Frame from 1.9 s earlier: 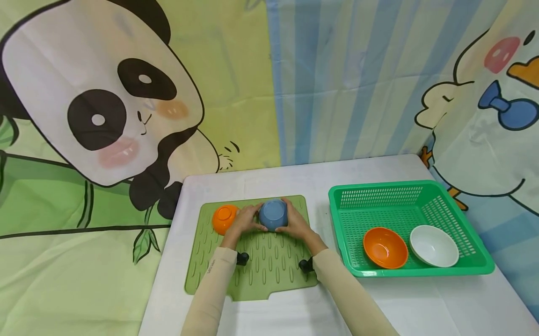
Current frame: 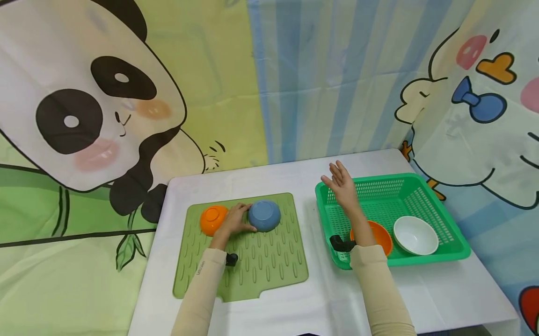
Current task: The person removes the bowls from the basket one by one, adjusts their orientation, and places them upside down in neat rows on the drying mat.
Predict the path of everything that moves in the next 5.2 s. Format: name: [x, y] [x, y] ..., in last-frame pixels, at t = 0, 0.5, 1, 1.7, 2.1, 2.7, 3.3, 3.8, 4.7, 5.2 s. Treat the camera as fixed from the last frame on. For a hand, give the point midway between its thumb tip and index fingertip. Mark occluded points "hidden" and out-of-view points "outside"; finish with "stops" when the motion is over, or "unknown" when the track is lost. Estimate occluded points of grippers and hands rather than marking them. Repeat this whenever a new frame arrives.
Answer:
orange bowl: [374, 240] [374, 240] [374, 240] [374, 240] [369, 238] [366, 236] [366, 237] [366, 235] [362, 210] [338, 198]
right hand: [329, 168] [370, 182] [376, 205] [369, 218] [363, 226] [359, 234] [360, 234] [361, 232] [360, 207] [337, 195]

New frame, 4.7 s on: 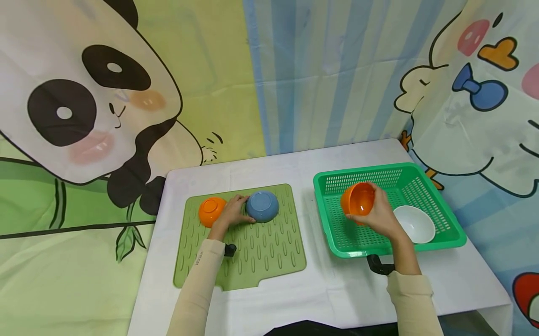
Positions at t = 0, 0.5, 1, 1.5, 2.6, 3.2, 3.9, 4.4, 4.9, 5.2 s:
orange bowl: [359, 202] [334, 189] [307, 188] [300, 189] [300, 188] [301, 190] [298, 190] [291, 193] [283, 196] [277, 200]
left hand: [250, 209] [249, 209] [249, 209] [249, 209] [289, 197] [293, 198] [279, 190] [274, 188] [268, 191] [261, 195]
right hand: [357, 198] [335, 187] [310, 186] [305, 186] [307, 184] [308, 185] [313, 182] [297, 190] [288, 194] [281, 198]

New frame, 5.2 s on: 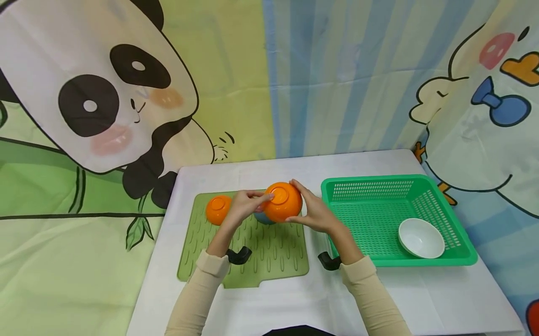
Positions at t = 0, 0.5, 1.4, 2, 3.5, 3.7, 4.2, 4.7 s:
orange bowl: [282, 203] [270, 206] [252, 219] [217, 243] [212, 251] stops
left hand: [267, 196] [257, 205] [238, 222] [203, 246] [201, 256] stops
right hand: [287, 201] [277, 204] [258, 218] [220, 242] [215, 251] [216, 250] [220, 217] [310, 180]

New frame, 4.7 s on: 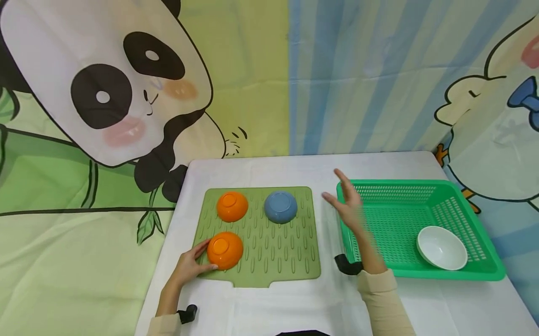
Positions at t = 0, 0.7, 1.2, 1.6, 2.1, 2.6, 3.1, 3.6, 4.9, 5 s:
white bowl: [442, 248] [442, 248] [442, 248] [440, 247] [439, 247] [438, 247] [437, 246] [436, 246] [440, 222] [439, 217]
right hand: [330, 183] [460, 214] [450, 227] [445, 228] [435, 233] [433, 236] [430, 236] [430, 235] [437, 211] [436, 207]

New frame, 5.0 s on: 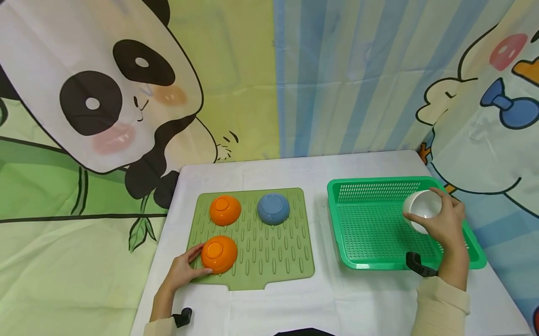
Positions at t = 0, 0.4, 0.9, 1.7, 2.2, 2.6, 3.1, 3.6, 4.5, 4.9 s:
white bowl: [423, 210] [411, 198] [376, 189] [319, 193] [303, 198] stops
right hand: [421, 201] [411, 191] [379, 183] [325, 189] [309, 194] stops

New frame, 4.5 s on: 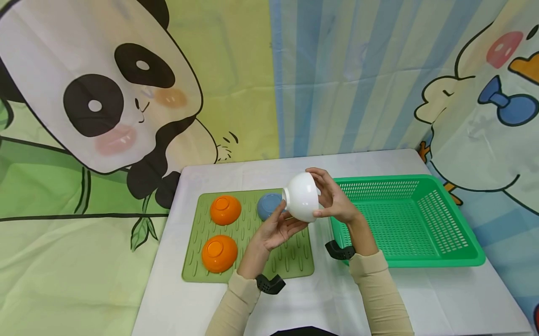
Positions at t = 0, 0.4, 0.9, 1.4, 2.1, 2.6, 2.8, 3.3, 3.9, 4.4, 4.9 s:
white bowl: [302, 197] [301, 196] [298, 196] [293, 203] [289, 208] [281, 213] [280, 212] [279, 215] [275, 227] [273, 241] [272, 247]
left hand: [293, 204] [291, 202] [280, 199] [277, 203] [274, 206] [266, 212] [265, 216] [265, 220] [260, 232] [260, 246] [260, 252]
right hand: [307, 191] [308, 190] [308, 190] [296, 201] [291, 207] [284, 213] [285, 211] [284, 214] [279, 228] [277, 243] [275, 249]

